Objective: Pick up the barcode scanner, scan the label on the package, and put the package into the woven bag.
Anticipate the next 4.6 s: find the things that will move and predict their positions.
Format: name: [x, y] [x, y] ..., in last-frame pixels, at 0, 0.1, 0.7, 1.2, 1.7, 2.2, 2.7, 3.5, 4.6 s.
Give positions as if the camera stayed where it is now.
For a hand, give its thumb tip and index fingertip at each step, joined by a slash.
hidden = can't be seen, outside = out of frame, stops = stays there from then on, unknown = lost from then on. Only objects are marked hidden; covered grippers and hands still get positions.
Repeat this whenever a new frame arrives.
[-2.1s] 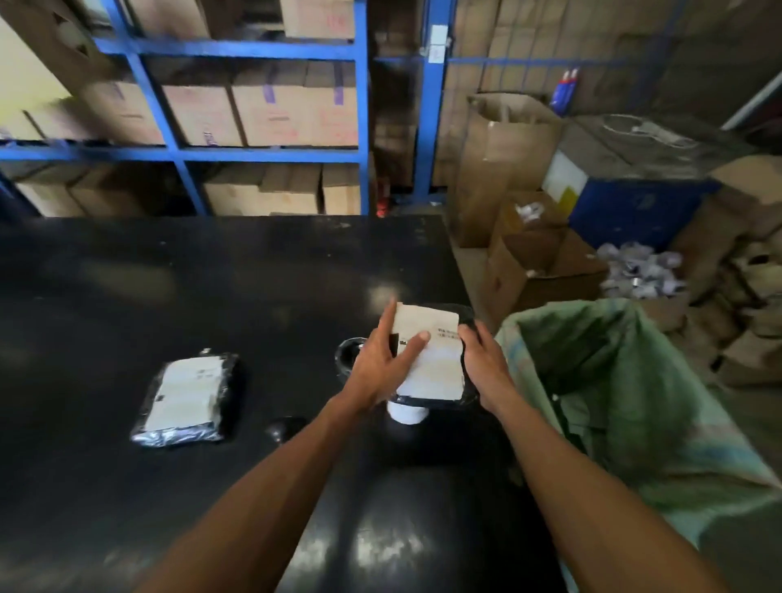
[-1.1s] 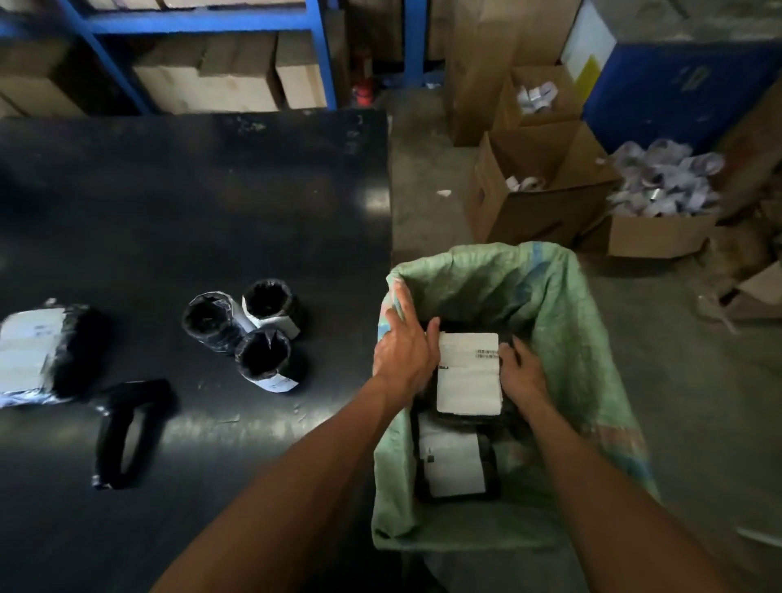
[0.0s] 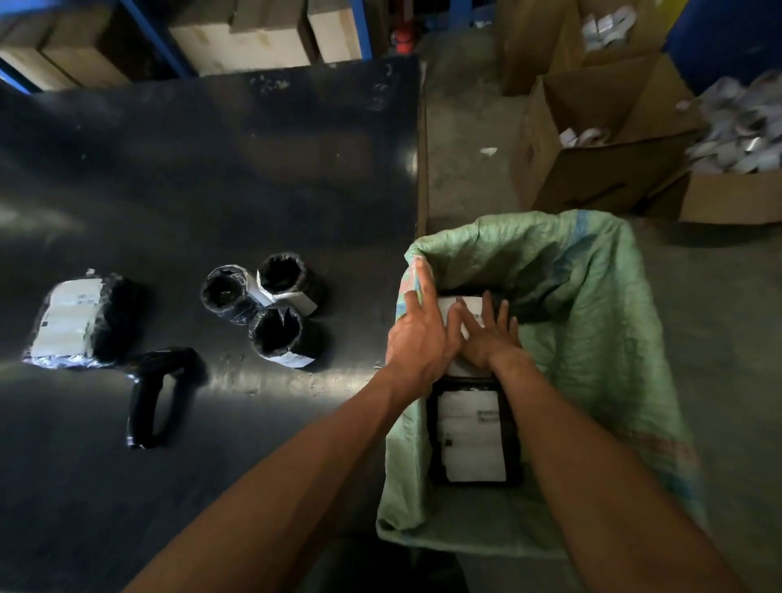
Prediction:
black package with white label: [76, 322] [76, 322] [76, 322] [76, 322] [76, 322] [77, 321] [57, 338] [30, 372] [41, 406]
black handheld barcode scanner: [148, 389] [148, 389] [148, 389] [148, 389] [148, 389] [145, 396] [142, 364] [71, 378] [228, 446]
left hand: [459, 302]/[415, 260] [458, 304]/[418, 259] [373, 337]/[358, 315] [123, 330]/[116, 311] [28, 351]/[8, 337] [80, 323]/[47, 291] [62, 339]/[37, 302] [63, 374]/[18, 318] [85, 397]/[40, 349]
right hand: [449, 328]/[461, 298] [456, 330]/[467, 305] [455, 351]/[482, 334] [188, 356]/[229, 325] [82, 386]/[130, 348] [120, 390]/[162, 351] [124, 355]/[135, 328] [31, 329]/[65, 326] [207, 432]/[246, 401]

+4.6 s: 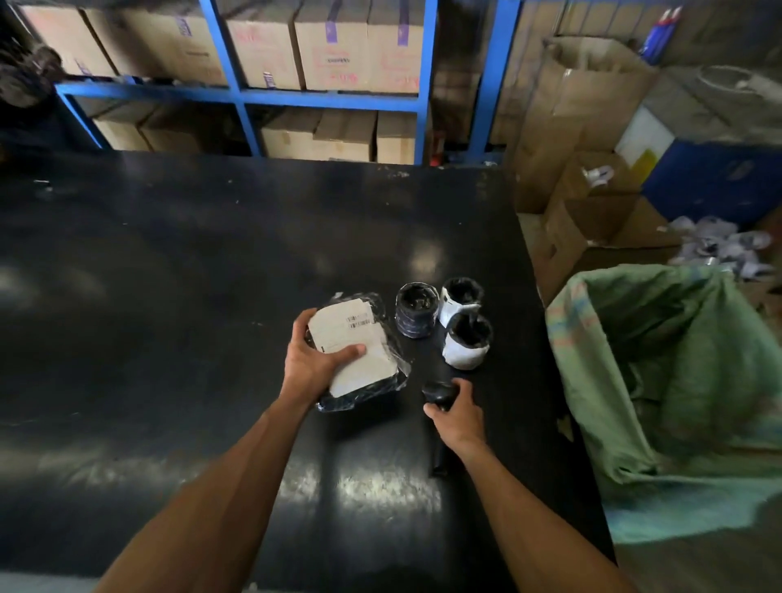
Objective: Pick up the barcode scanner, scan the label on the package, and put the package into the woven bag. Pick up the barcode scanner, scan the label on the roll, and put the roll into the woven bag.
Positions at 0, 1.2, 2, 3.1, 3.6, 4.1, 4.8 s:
black package with white label: [354, 350] [652, 421] [635, 427] [646, 438] stops
black handheld barcode scanner: [440, 422] [446, 407] [446, 407] [446, 407] [446, 407] [438, 416] [473, 378]
black roll with white label: [417, 309] [417, 309] [417, 309] [417, 309] [417, 309] [426, 309] [409, 324]
left hand: [364, 354]/[325, 315] [626, 321]/[589, 290] [621, 322]/[597, 285] [565, 321]/[543, 299] [434, 301]/[422, 279] [445, 306]/[427, 286] [417, 310]/[393, 298]
right hand: [428, 406]/[451, 384] [653, 393]/[648, 392] [601, 431]/[616, 372] [636, 342]/[644, 342] [471, 364]/[482, 363] [427, 405]/[445, 377] [462, 368]/[470, 341]

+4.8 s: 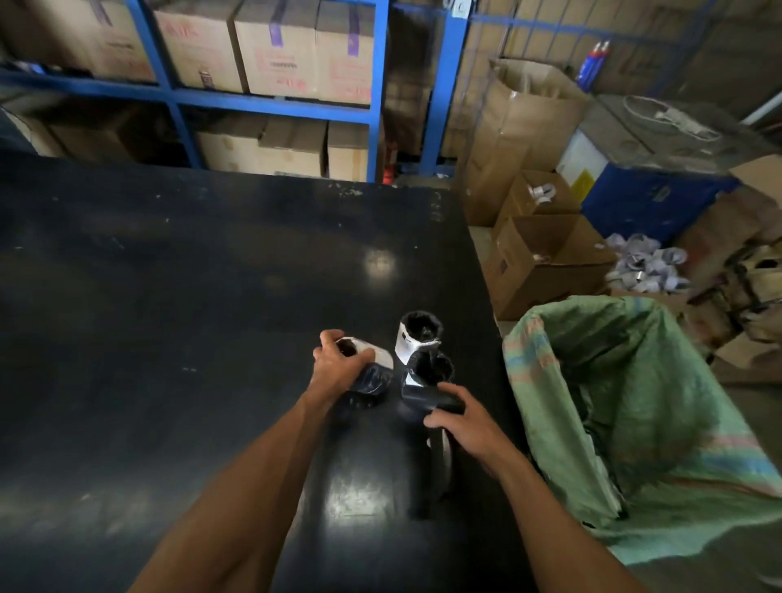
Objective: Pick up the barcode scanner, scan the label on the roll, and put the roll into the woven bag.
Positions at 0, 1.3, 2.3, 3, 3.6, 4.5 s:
black handheld barcode scanner: [436, 430] [426, 390] [432, 485] [431, 478] stops
black roll with white label: [365, 368] [335, 358] [338, 372] [474, 361] [640, 383] [575, 386]
left hand: [374, 354]/[347, 339] [351, 380]/[326, 339] [348, 393]/[325, 358] [490, 389]/[460, 343] [595, 360]/[550, 323] [567, 363]/[548, 317]
right hand: [424, 423]/[431, 389] [407, 349]/[404, 342] [416, 469]/[448, 443] [483, 358]/[486, 361] [643, 379]/[659, 367] [570, 387]/[583, 371]

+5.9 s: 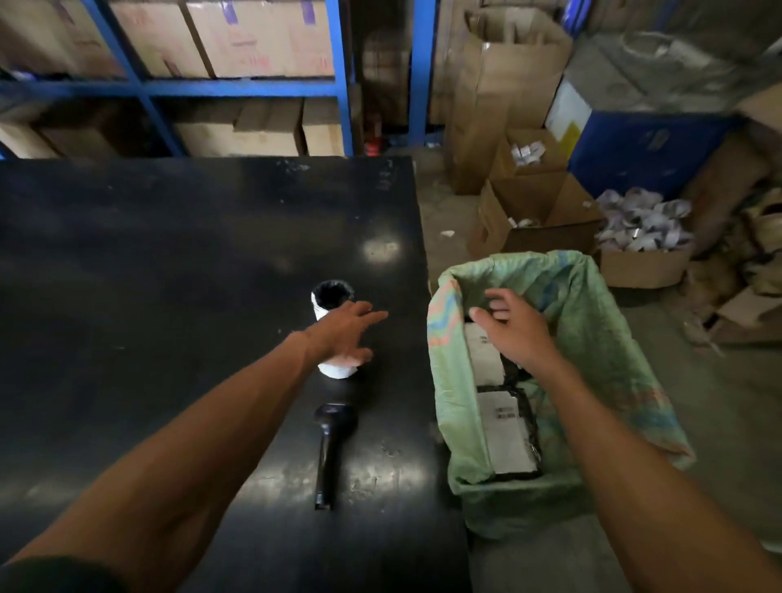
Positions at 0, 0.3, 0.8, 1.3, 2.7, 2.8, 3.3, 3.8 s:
black handheld barcode scanner: [329, 449] [329, 449] [330, 449] [340, 399] [335, 393] [348, 404] [361, 420] [359, 405]
black roll with white label: [338, 356] [338, 356] [331, 354] [241, 353] [241, 366] [246, 364] [275, 355] [391, 300]
left hand: [369, 352]/[382, 309] [316, 377]/[357, 333] [315, 365]/[352, 332] [224, 367]/[250, 331] [229, 382]/[242, 339] [237, 379]/[243, 337] [272, 374]/[264, 331] [396, 341]/[379, 288]
right hand: [470, 310]/[483, 294] [366, 378]/[385, 357] [298, 434]/[337, 400] [328, 382]/[322, 362] [306, 378]/[324, 354] [322, 386]/[346, 366] [341, 406]/[363, 386] [393, 295]/[410, 302]

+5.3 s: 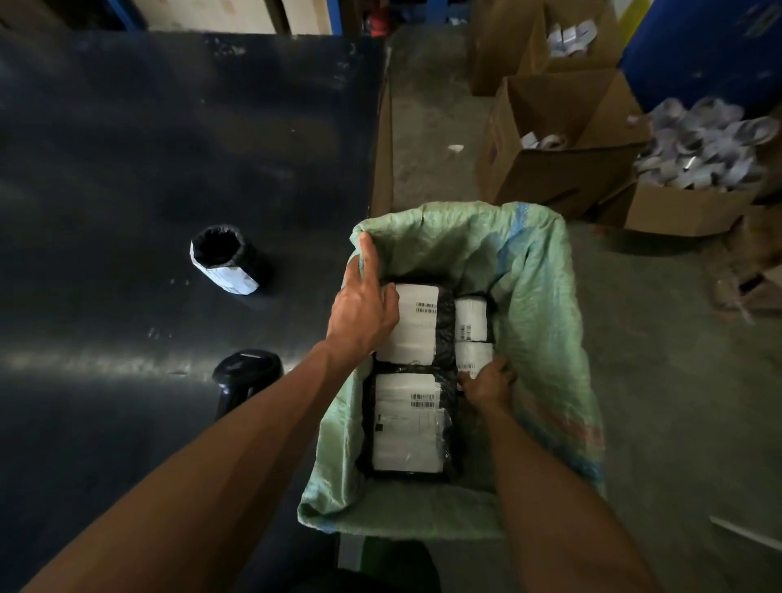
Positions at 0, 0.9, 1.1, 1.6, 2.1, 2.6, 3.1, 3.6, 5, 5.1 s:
black handheld barcode scanner: [242, 381] [242, 381] [242, 381] [242, 381] [240, 402] [236, 367] [172, 314] [183, 331] [265, 396] [265, 396]
black roll with white label: [225, 259] [225, 259] [225, 259] [225, 259] [225, 259] [167, 251] [119, 270] [119, 286] [173, 304] [230, 301]
left hand: [391, 284]/[362, 233] [399, 290]/[366, 235] [386, 296]/[350, 240] [221, 267]/[219, 229] [201, 290]/[250, 256] [164, 263]/[164, 224] [133, 288]/[110, 247] [131, 302]/[114, 258] [169, 289]/[183, 278] [193, 268]/[227, 280]
right hand: [458, 379]/[494, 364] [469, 367]/[489, 366] [457, 364]/[480, 361] [301, 306]/[332, 301] [189, 388]/[262, 354] [198, 357]/[217, 323] [104, 265]/[135, 252] [106, 283]/[149, 271] [189, 321]/[264, 304] [205, 292]/[292, 279]

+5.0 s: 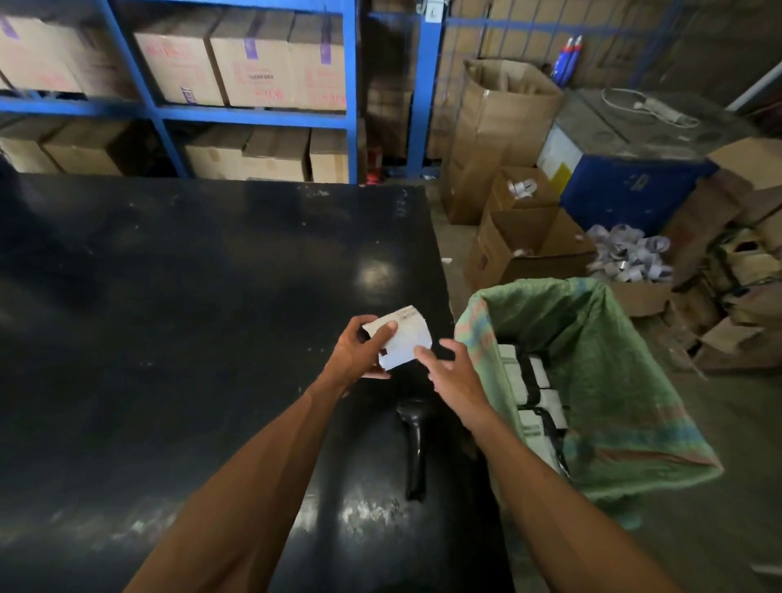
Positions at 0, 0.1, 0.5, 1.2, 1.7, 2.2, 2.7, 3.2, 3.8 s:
black handheld barcode scanner: [415, 443] [415, 443] [415, 443] [415, 443] [415, 443] [415, 443] [415, 443] [413, 441] [453, 408]
black roll with white label: [397, 337] [447, 329] [572, 333] [567, 450] [563, 449] [570, 451] stops
left hand: [397, 326]/[385, 325] [425, 308]/[425, 322] [524, 313]/[500, 307] [502, 331]/[475, 302] [508, 332]/[481, 299] [514, 342]/[487, 302] [428, 369]/[402, 348] [353, 439]/[332, 415] [354, 441]/[332, 415]
right hand: [413, 347]/[435, 342] [436, 322]/[461, 321] [566, 332]/[596, 321] [550, 457]/[567, 430] [548, 458]/[569, 436] [557, 422]/[570, 406] [503, 341]/[517, 328] [397, 433]/[419, 397] [450, 409]/[456, 372]

